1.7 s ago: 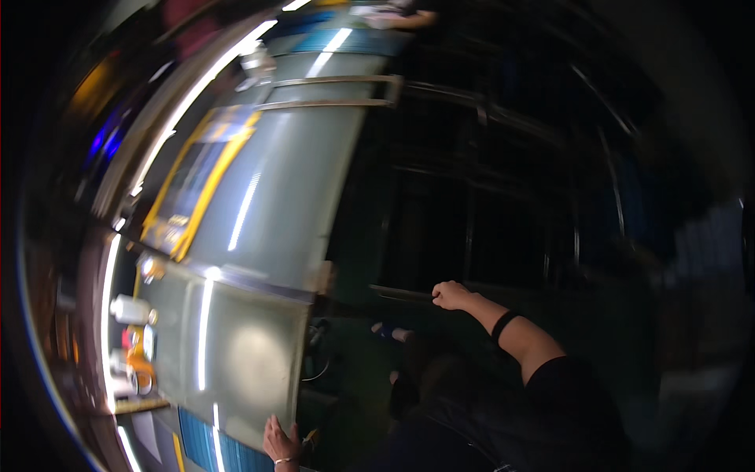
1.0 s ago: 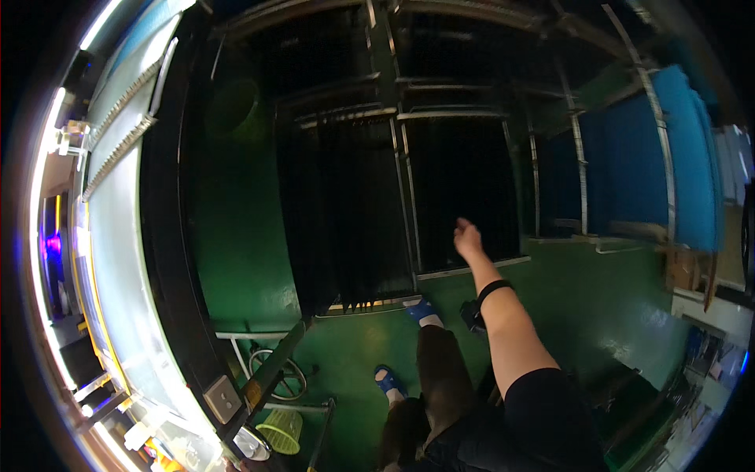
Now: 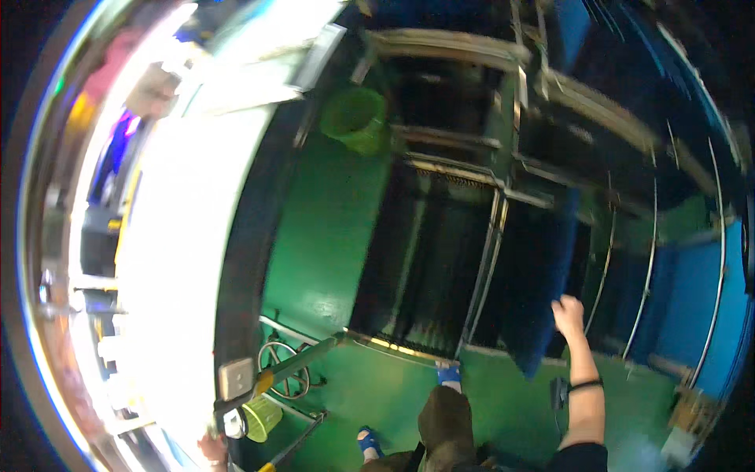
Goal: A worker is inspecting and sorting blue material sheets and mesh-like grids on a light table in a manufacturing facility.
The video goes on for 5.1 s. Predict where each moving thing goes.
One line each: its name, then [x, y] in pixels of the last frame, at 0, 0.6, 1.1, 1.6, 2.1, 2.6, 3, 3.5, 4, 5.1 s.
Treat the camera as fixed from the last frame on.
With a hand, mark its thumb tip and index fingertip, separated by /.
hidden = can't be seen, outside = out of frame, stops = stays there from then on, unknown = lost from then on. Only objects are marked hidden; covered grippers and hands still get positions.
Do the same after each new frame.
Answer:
blue sheet: [540, 283] [238, 261] [216, 310] [203, 342] [208, 398] [207, 399] [195, 417] [190, 418] [188, 407] [175, 428]
left hand: [221, 438]/[207, 427] [244, 425]/[230, 416] [250, 434]/[228, 425] [250, 445]/[243, 439] outside outside outside outside outside outside
right hand: [555, 302]/[560, 306] [307, 419]/[317, 375] [192, 398]/[195, 386] [200, 387]/[200, 378] [227, 418]/[228, 413] [227, 421]/[237, 416] [220, 429]/[227, 433] [212, 430]/[219, 432] [197, 418]/[203, 421] [146, 386]/[139, 369]

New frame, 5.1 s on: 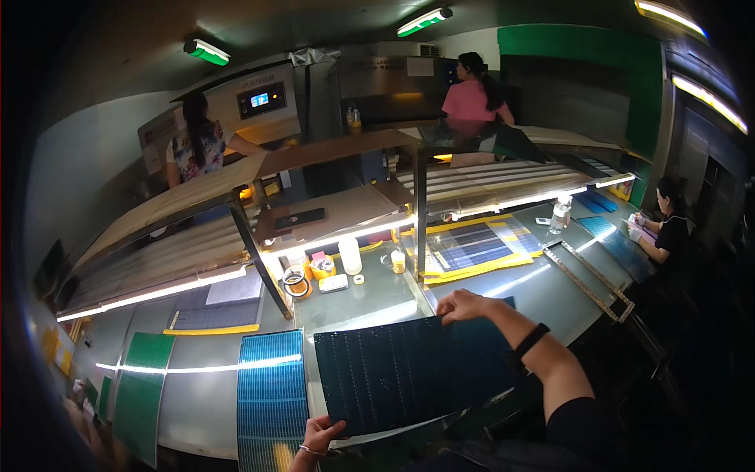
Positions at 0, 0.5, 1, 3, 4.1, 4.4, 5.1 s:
blue sheet: [415, 368] [406, 369] [424, 352] stops
transparent film with black grid: [271, 401] [271, 401] [271, 401] [301, 347] [435, 382] [437, 382] [420, 362]
left hand: [345, 422]/[346, 421] [332, 421]/[324, 415] outside/[306, 467] [286, 420]/[276, 410] [326, 429]/[326, 424] [317, 426]/[315, 423] [334, 410]/[329, 389]
right hand: [446, 328]/[437, 312] [431, 397]/[422, 376] [362, 405]/[345, 391] [311, 389]/[302, 379] [502, 393]/[511, 396] [497, 401]/[495, 397] [501, 360]/[503, 358]

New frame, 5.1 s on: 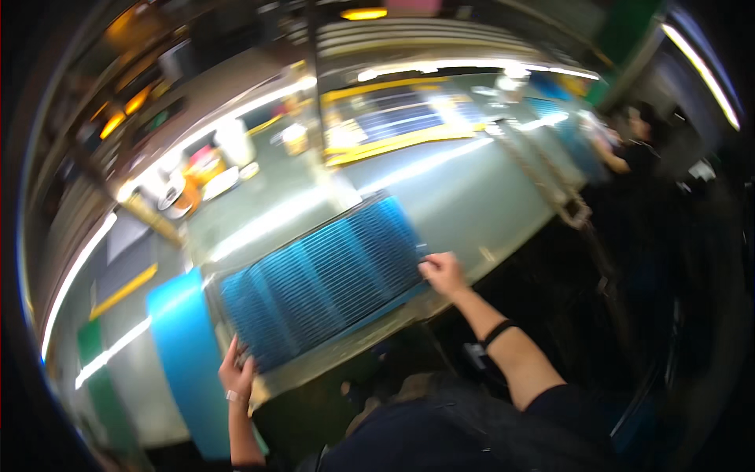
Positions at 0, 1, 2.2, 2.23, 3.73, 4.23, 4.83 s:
transparent film with black grid: [321, 281] [308, 289] [307, 294] [308, 294] [316, 287] stops
left hand: [245, 368]/[231, 344] [251, 378]/[240, 364] [252, 380]/[241, 366] [253, 380]/[242, 366] [255, 378]/[249, 356] [260, 383]/[250, 356] [263, 382]/[250, 355]
right hand: [420, 268]/[422, 264] [407, 269]/[411, 266] [408, 269]/[413, 265] [408, 269]/[413, 265] [432, 255]/[430, 250] stops

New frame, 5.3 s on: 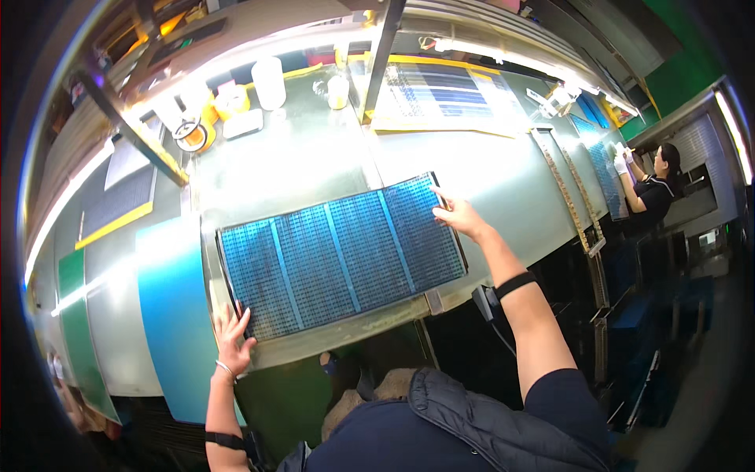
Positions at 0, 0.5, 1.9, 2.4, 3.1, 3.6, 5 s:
blue sheet: [342, 260] [342, 260] [342, 260] [342, 260] [342, 260] [342, 260] [301, 407]
left hand: [253, 343]/[249, 309] [251, 344]/[249, 312] [253, 256]/[235, 239] [235, 250]/[225, 237] [242, 251]/[222, 231] [243, 250]/[224, 229] [244, 314]/[234, 326]
right hand: [436, 211]/[434, 190] [428, 195]/[419, 182] [420, 200]/[422, 181] [435, 258]/[449, 216] [386, 293]/[380, 261] [408, 210]/[423, 187] [534, 215]/[542, 208]

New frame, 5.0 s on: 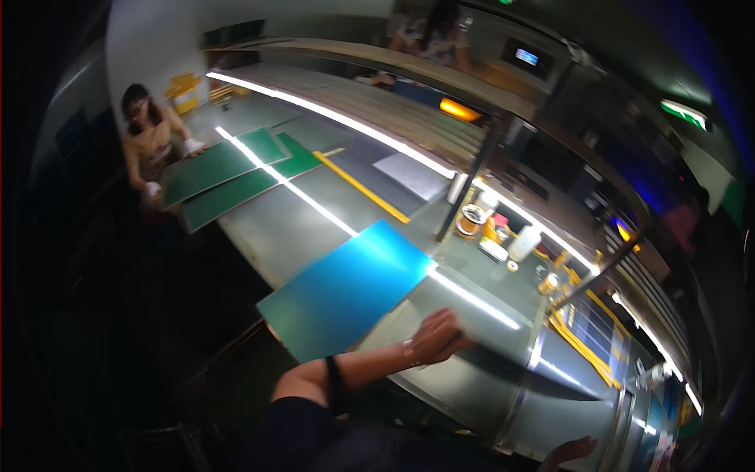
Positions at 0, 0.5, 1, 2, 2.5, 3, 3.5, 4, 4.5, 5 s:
blue sheet: [525, 372] [470, 363] [513, 382] stops
blue sheet: [348, 289] [348, 289] [347, 292] [424, 325] [437, 351] [509, 431] hidden outside outside outside
transparent film with black grid: hidden hidden hidden [423, 326] [422, 332] [437, 323] [455, 345] [421, 339] [417, 338] [412, 343]
left hand: [461, 335]/[454, 333] [343, 327]/[330, 309] [306, 331]/[306, 328] [395, 391]/[389, 377] [410, 380]/[409, 380] [378, 321]/[375, 325] [414, 351]/[408, 345] [400, 333]/[391, 320] [401, 334]/[392, 319] [398, 329]/[393, 315]
right hand: [586, 433]/[593, 433] [465, 400]/[468, 384] [471, 369]/[475, 356] [432, 364]/[424, 361] [437, 373]/[440, 364] [502, 466]/[512, 457] unknown

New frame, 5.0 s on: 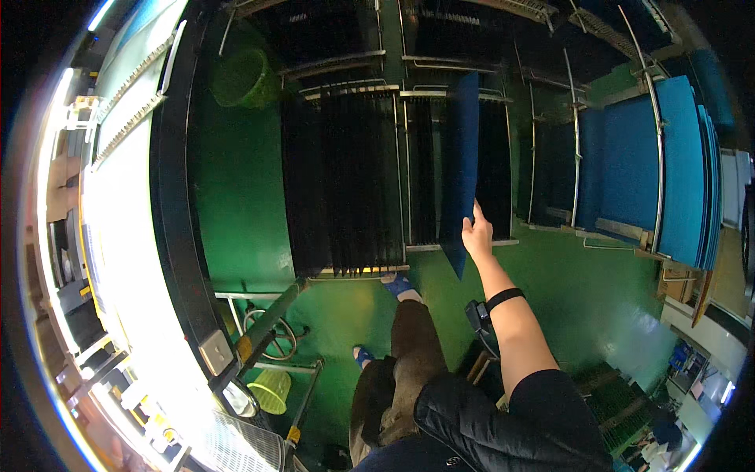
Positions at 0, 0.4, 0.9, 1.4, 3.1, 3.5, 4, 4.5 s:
transparent film with black grid: [242, 446] [240, 444] [241, 443] [234, 463] [194, 397] [199, 389] [200, 388] [193, 384]
left hand: outside outside outside outside [244, 447]/[230, 444] [259, 442]/[242, 440] stops
right hand: [466, 219]/[474, 194] [461, 203]/[464, 178] [451, 191]/[477, 169] [437, 229]/[442, 218] [152, 309]/[154, 303] [157, 295]/[153, 285] stops

